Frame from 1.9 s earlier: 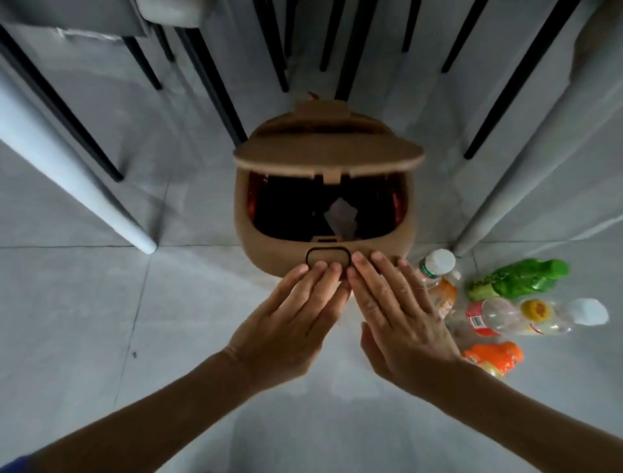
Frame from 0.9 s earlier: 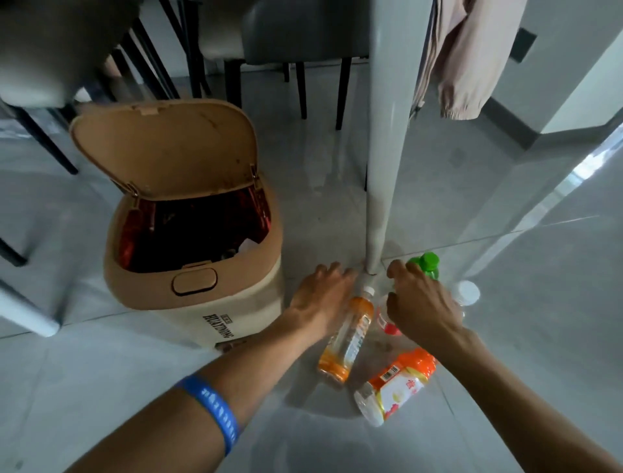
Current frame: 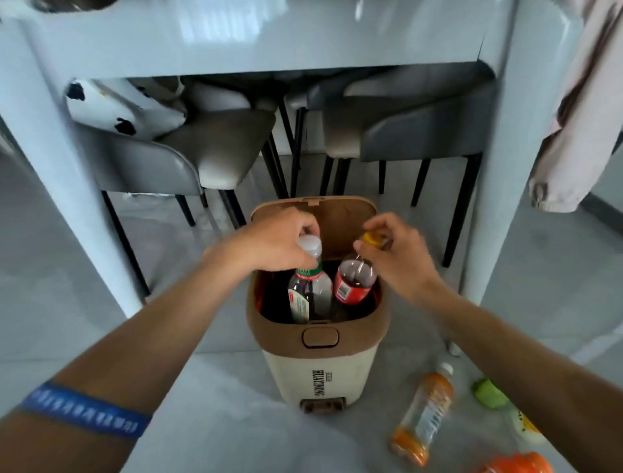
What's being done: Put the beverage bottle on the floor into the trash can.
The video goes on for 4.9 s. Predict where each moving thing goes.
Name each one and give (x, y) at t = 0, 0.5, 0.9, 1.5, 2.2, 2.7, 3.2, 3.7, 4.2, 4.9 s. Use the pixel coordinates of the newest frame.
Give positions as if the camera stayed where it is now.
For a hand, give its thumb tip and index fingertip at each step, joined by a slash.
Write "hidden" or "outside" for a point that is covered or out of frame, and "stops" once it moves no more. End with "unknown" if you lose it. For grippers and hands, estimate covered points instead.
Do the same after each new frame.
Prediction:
clear water bottle with white cap and green-red label: (310, 285) (322, 305) hidden hidden hidden hidden hidden hidden hidden hidden
clear bottle with yellow cap and red label: (355, 276) (320, 294) stops
orange drink bottle with white cap: (424, 415) (424, 415) (424, 415) (442, 417) (335, 223) (296, 306) (312, 307) (322, 295) stops
green plastic bottle: (490, 393) (490, 393) (490, 393) (491, 386) (400, 229) (355, 285) (355, 301) stops
orange-and-white bottle with orange cap: (511, 465) (511, 465) (511, 465) (511, 465) (511, 465) (511, 465) (511, 465) outside (526, 394) (289, 277)
clear bottle with wide white cap and yellow-white label: (527, 425) (527, 425) (527, 425) (527, 425) (527, 425) (527, 425) (527, 425) (527, 425) (562, 356) (356, 249)
left hand: (318, 267)/(320, 240) (478, 314)/(479, 301) (438, 415)/(420, 372) (461, 433)/(424, 402) (339, 275)/(341, 231) (319, 284)/(332, 259) (328, 288)/(330, 261) outside/(513, 439) (517, 433)/(509, 367) (289, 299)/(300, 242)
right hand: (354, 242)/(362, 228) (463, 305)/(454, 296) (520, 368)/(519, 342) (488, 372)/(495, 355) (426, 201)/(444, 180) (352, 256)/(359, 246) (390, 296)/(385, 296) (563, 406)/(574, 364) (555, 348)/(573, 322) (366, 240)/(375, 204)

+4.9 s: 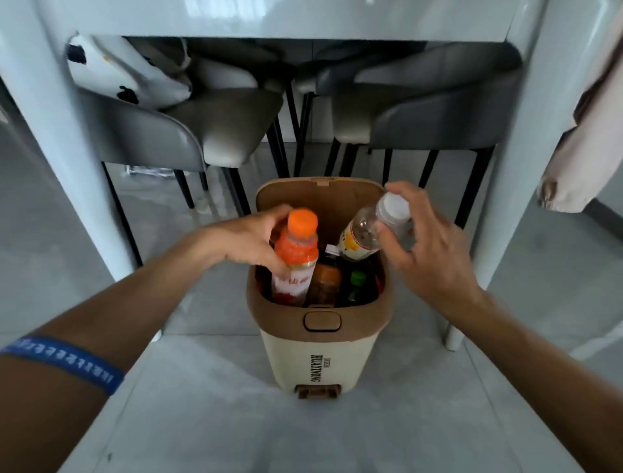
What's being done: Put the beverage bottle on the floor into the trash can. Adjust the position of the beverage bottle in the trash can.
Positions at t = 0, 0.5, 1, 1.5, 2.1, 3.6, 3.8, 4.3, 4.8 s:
brown trash can lid: (321, 202) (321, 202) (321, 202) (321, 202) (321, 202) (317, 257) (322, 204) stops
clear bottle with yellow cap and red label: (296, 273) (296, 273) (296, 273) (296, 273) (296, 273) (296, 273) (296, 273) (284, 259) hidden
orange-and-white bottle with orange cap: (295, 258) (283, 289) (283, 289) (283, 289) (284, 289) (284, 292) (284, 292) (304, 268) (356, 252)
clear bottle with wide white cap and yellow-white label: (371, 229) (362, 243) (382, 226) (357, 257) (348, 257) stops
left hand: (294, 280)/(308, 224) (304, 265)/(317, 254) (336, 261)/(328, 271) (328, 259)/(327, 263) (281, 283)/(290, 274) (276, 283)/(277, 280) (265, 201)/(259, 199) (273, 265)/(287, 250) (316, 246)/(316, 237)
right hand: (379, 222)/(391, 185) (375, 198)/(387, 171) (399, 214)/(415, 183) (354, 266)/(350, 247) (333, 248)/(328, 234) (353, 291)/(349, 286) (320, 287)/(314, 275) (308, 243)/(310, 226) (411, 214)/(404, 200)

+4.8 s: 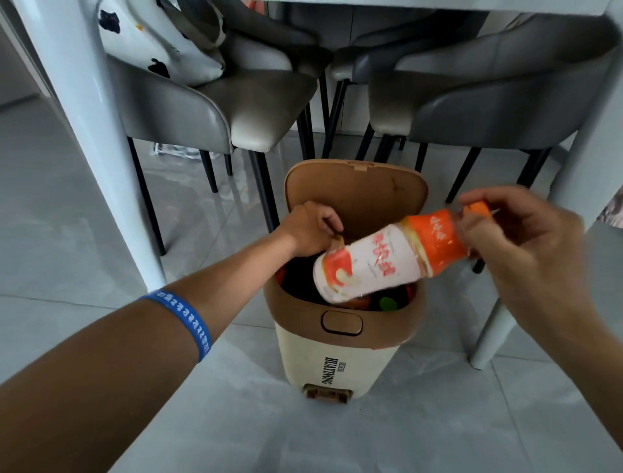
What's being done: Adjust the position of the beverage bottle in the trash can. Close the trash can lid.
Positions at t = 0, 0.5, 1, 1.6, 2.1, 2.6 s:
brown trash can lid: (356, 195) (356, 195) (356, 195) (356, 195) (347, 202) (347, 262)
orange-and-white bottle with orange cap: (394, 256) (317, 276) (300, 271) (315, 275) (314, 285) hidden
left hand: (342, 244)/(342, 233) (358, 222)/(359, 245) (327, 225)/(335, 226) (306, 256)/(313, 239) (287, 191)/(289, 173) (310, 306)/(312, 287)
right hand: (466, 218)/(458, 201) (312, 273)/(313, 248) (301, 241)/(303, 245) (306, 288)/(301, 264) (392, 166)/(384, 164) (391, 306)/(387, 291)

